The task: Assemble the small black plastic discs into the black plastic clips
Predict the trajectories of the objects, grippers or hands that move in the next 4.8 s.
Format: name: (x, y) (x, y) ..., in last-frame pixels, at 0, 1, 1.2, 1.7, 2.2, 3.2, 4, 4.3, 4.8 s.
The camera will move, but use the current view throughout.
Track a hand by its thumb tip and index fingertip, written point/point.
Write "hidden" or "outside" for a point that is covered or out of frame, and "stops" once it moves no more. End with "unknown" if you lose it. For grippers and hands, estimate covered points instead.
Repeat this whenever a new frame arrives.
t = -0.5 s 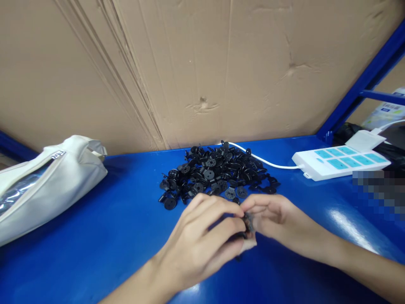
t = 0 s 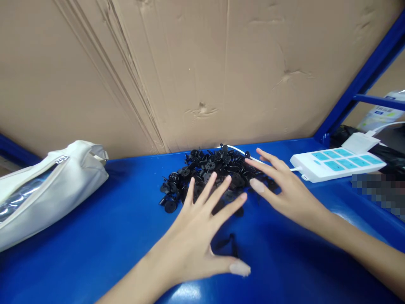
pile of black plastic clips: (216, 176) (218, 190) (219, 191) (218, 190) (217, 187) (217, 187) (216, 174) stops
black plastic clip: hidden hidden hidden hidden hidden hidden (212, 201) (225, 211) (230, 206)
left hand: (248, 265)/(244, 195) (213, 204)/(212, 172) (216, 214)/(212, 175) (195, 185)/(189, 157) (153, 159)/(164, 142) (223, 288)/(220, 284) (214, 206)/(216, 202) (223, 208)/(225, 208) (224, 206)/(224, 203)
right hand: (251, 182)/(246, 161) (239, 200)/(229, 178) (234, 210)/(223, 185) (253, 184)/(249, 155) (296, 150)/(289, 123) (248, 253)/(246, 259) (243, 202)/(232, 196) (238, 219)/(231, 198) (235, 211)/(232, 205)

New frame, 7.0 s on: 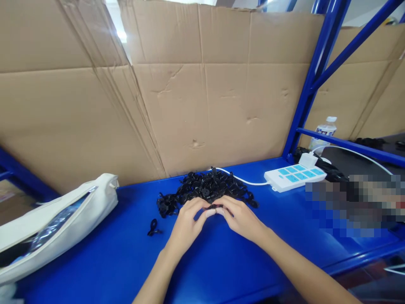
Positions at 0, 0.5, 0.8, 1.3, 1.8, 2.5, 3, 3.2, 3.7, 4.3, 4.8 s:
black plastic clip: (214, 207) (211, 209) (205, 180) (209, 171) (217, 189) (217, 203) (217, 203) (216, 202) (216, 203) (217, 206) (219, 217)
left hand: (213, 211)/(211, 212) (213, 212)/(212, 213) (210, 185)/(207, 184) (210, 175)/(208, 175) (217, 186)/(214, 191) (216, 199)/(213, 208) (216, 200)/(214, 208) (215, 199)/(214, 208) (216, 199)/(214, 207) (215, 202)/(215, 209) (218, 213)/(216, 224)
right hand: (220, 209)/(211, 208) (217, 210)/(210, 209) (208, 188)/(206, 182) (212, 177)/(207, 172) (217, 191)/(215, 185) (217, 198)/(214, 201) (218, 199)/(215, 199) (217, 199)/(214, 198) (217, 199)/(214, 198) (218, 202)/(213, 200) (220, 218)/(220, 218)

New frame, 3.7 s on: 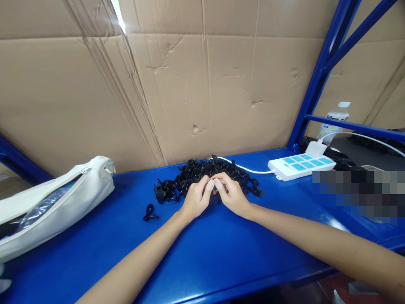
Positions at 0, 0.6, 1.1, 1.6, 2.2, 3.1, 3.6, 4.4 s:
black plastic clip: (215, 187) (215, 190) (216, 200) (216, 199) (216, 200) (216, 200) (213, 197) hidden
left hand: (214, 183)/(212, 192) (213, 186)/(213, 194) (216, 194)/(213, 207) (215, 193)/(213, 207) (216, 194)/(209, 210) (215, 194)/(208, 209) (214, 194)/(209, 208) (211, 190)/(205, 201)
right hand: (215, 183)/(212, 182) (216, 186)/(211, 184) (218, 200)/(218, 201) (217, 194)/(219, 202) (217, 195)/(221, 205) (215, 195)/(222, 206) (224, 182)/(225, 187) (222, 198)/(217, 187)

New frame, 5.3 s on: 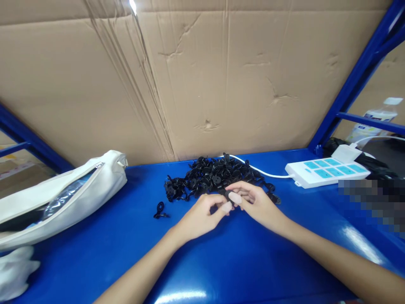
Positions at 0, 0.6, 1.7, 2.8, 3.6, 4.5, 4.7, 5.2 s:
black plastic clip: (228, 199) (226, 202) (231, 205) (222, 211) hidden hidden hidden hidden
left hand: (232, 202)/(230, 214) (231, 205)/(225, 213) (228, 199)/(226, 216) (226, 200)/(217, 208) (234, 212)/(228, 215) (234, 203)/(233, 217) stops
right hand: (231, 196)/(227, 193) (229, 202)/(222, 193) (230, 200)/(236, 209) (237, 196)/(236, 197) (231, 220)/(235, 216) (231, 205)/(231, 217) (231, 206)/(237, 219) (232, 209)/(242, 223)

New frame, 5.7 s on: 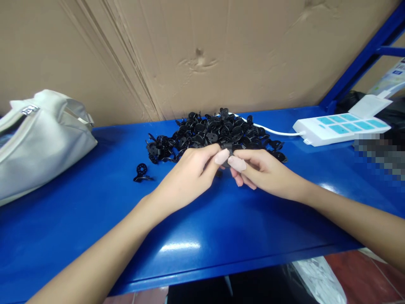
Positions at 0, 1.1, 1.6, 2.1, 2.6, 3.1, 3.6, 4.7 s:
black plastic clip: hidden (213, 172) (213, 172) (213, 172) (227, 152) (227, 155) (227, 153) (228, 161)
right hand: (228, 162)/(237, 180) (240, 149)/(233, 147) (238, 150)/(232, 148) (241, 148)/(233, 145) (240, 150)/(235, 150) (240, 155)/(230, 133) (233, 149)/(235, 170) (233, 155)/(242, 174)

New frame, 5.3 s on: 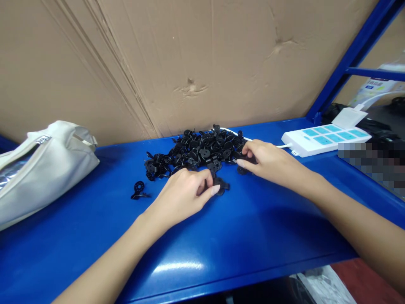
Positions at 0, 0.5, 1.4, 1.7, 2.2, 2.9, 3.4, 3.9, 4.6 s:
black plastic clip: (214, 169) (213, 168) (212, 169) (217, 169) (220, 180) (220, 181) (220, 180) (219, 181) (228, 207)
left hand: (220, 188)/(210, 192) (213, 180)/(210, 185) (212, 166)/(210, 185) (213, 167)/(206, 191) (218, 171)/(216, 197) (218, 174)/(210, 199) (219, 175)/(210, 201) (216, 168)/(208, 201) (209, 160)/(206, 194)
right hand: (241, 159)/(243, 158) (242, 158)/(242, 159) (220, 185)/(213, 180) (223, 171)/(224, 172) (223, 174)/(235, 199) (220, 177)/(234, 199) (221, 179)/(237, 201) (254, 130)/(255, 163) (230, 160)/(232, 155)

